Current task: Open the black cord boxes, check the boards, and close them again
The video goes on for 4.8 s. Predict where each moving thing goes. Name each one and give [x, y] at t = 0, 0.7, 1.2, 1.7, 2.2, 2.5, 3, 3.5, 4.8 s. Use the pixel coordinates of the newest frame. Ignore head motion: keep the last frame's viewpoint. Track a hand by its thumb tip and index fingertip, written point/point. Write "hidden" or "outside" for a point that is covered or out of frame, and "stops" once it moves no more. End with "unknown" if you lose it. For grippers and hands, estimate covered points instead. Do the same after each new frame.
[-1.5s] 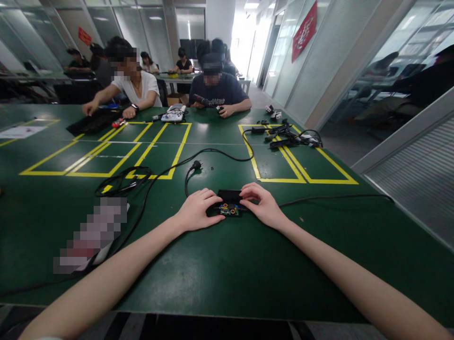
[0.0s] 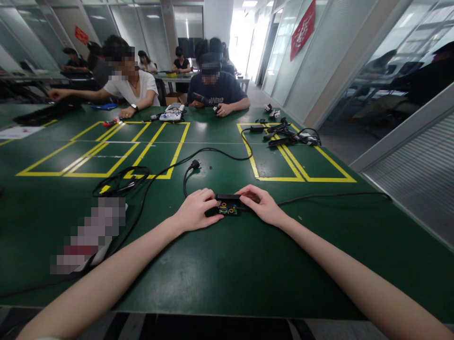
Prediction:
black plastic box lid: [228, 197] [227, 202] [227, 206] [226, 206] [229, 206] [229, 208] [228, 208] [229, 207] [227, 204]
left hand: [221, 215]/[218, 208] [220, 216]/[222, 202] [221, 215]/[220, 207] [218, 214]/[222, 203] [223, 213]/[223, 205] [228, 218]/[221, 212] [228, 217]/[224, 207] [228, 216]/[228, 203] [224, 207]/[224, 204]
right hand: [239, 198]/[235, 197] [239, 208]/[238, 205] [238, 216]/[229, 206] [234, 216]/[224, 202] [230, 215]/[226, 205] [229, 219]/[225, 205] [229, 218]/[225, 204] [230, 215]/[226, 204] [232, 210]/[225, 199]

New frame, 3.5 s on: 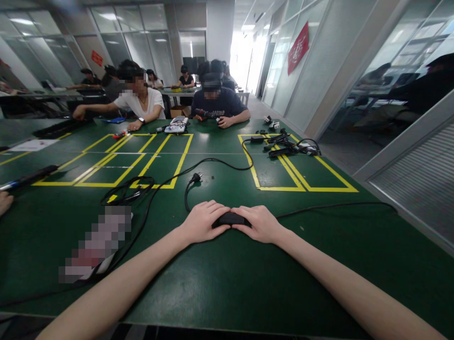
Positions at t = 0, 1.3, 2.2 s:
left hand: [230, 225]/[230, 213] [226, 217]/[226, 213] [228, 217]/[224, 218]
right hand: [232, 225]/[228, 214] [234, 220]/[227, 209] [232, 227]/[218, 213]

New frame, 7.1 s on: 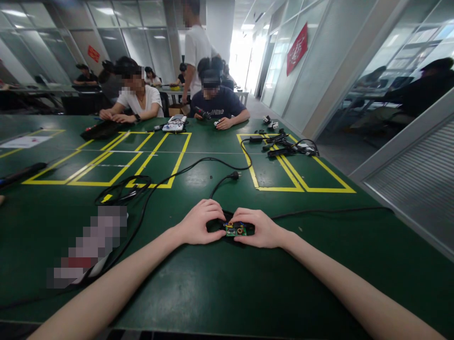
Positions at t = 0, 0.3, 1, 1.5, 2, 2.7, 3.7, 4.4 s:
black cord box with circuit board: [236, 230] [234, 218] [231, 218] [230, 218] [229, 216] [228, 212] [230, 220] [229, 219]
black plastic box lid: [227, 216] [231, 202] stops
black plastic box bottom shell: hidden [234, 239] [234, 239] [229, 240] [230, 229] [230, 226] stops
left hand: [225, 232]/[226, 225] [223, 229]/[230, 210] [225, 225]/[223, 212] [224, 220]/[224, 213] [220, 214]/[225, 210] [219, 211]/[218, 212] [217, 220]/[218, 220] [219, 217]/[216, 222]
right hand: [233, 238]/[227, 227] [233, 225]/[229, 210] [236, 231]/[227, 206] [234, 238]/[225, 209] [233, 219]/[229, 212] [240, 212]/[237, 210] [244, 218]/[246, 222] [243, 218]/[241, 219]

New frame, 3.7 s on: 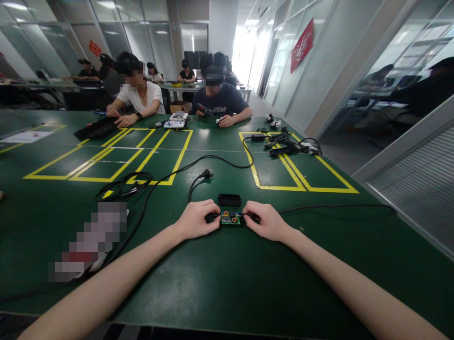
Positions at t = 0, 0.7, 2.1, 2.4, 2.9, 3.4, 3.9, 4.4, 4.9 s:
black plastic box lid: [229, 200] [229, 200] [228, 201] [229, 201] [230, 201] [230, 202] [230, 204] [227, 212] [229, 212]
left hand: [218, 218]/[219, 218] [220, 214]/[217, 220] [223, 221]/[221, 206] [222, 223]/[222, 208] [222, 222]/[221, 209] [222, 223]/[222, 210] [222, 222]/[221, 212] [221, 222]/[218, 208] [224, 220]/[226, 208]
right hand: [246, 217]/[247, 220] [244, 217]/[242, 217] [241, 206]/[237, 207] [241, 206]/[239, 206] [240, 208]/[236, 197] [241, 207]/[234, 198] [239, 207]/[235, 200] [238, 216]/[238, 214] [236, 224]/[228, 211]

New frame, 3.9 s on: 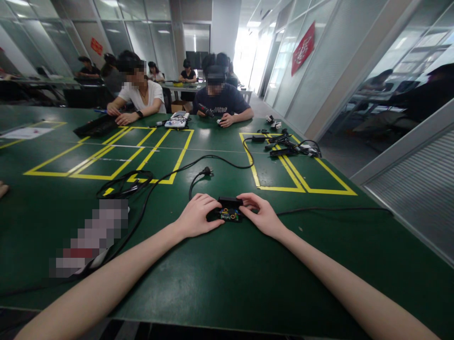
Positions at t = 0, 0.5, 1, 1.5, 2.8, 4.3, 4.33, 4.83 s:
black plastic box lid: [230, 203] [227, 211] [229, 212] [228, 217] [229, 217] [227, 214] stops
right hand: [239, 207]/[235, 200] [238, 216]/[238, 214] [236, 223]/[229, 210] [242, 223]/[226, 213] [231, 227]/[226, 215] [233, 225]/[230, 214] stops

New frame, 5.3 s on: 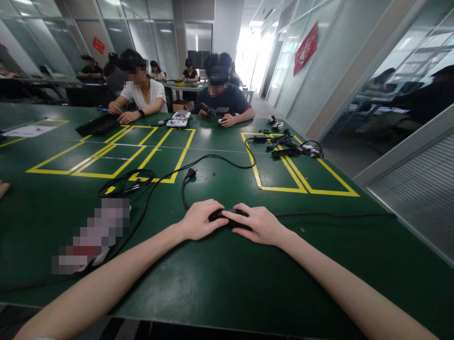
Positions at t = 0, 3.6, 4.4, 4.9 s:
black cord box with circuit board: [227, 216] [313, 182] [318, 183] [321, 184]
right hand: [233, 228]/[222, 212] [314, 184]/[320, 180] unknown

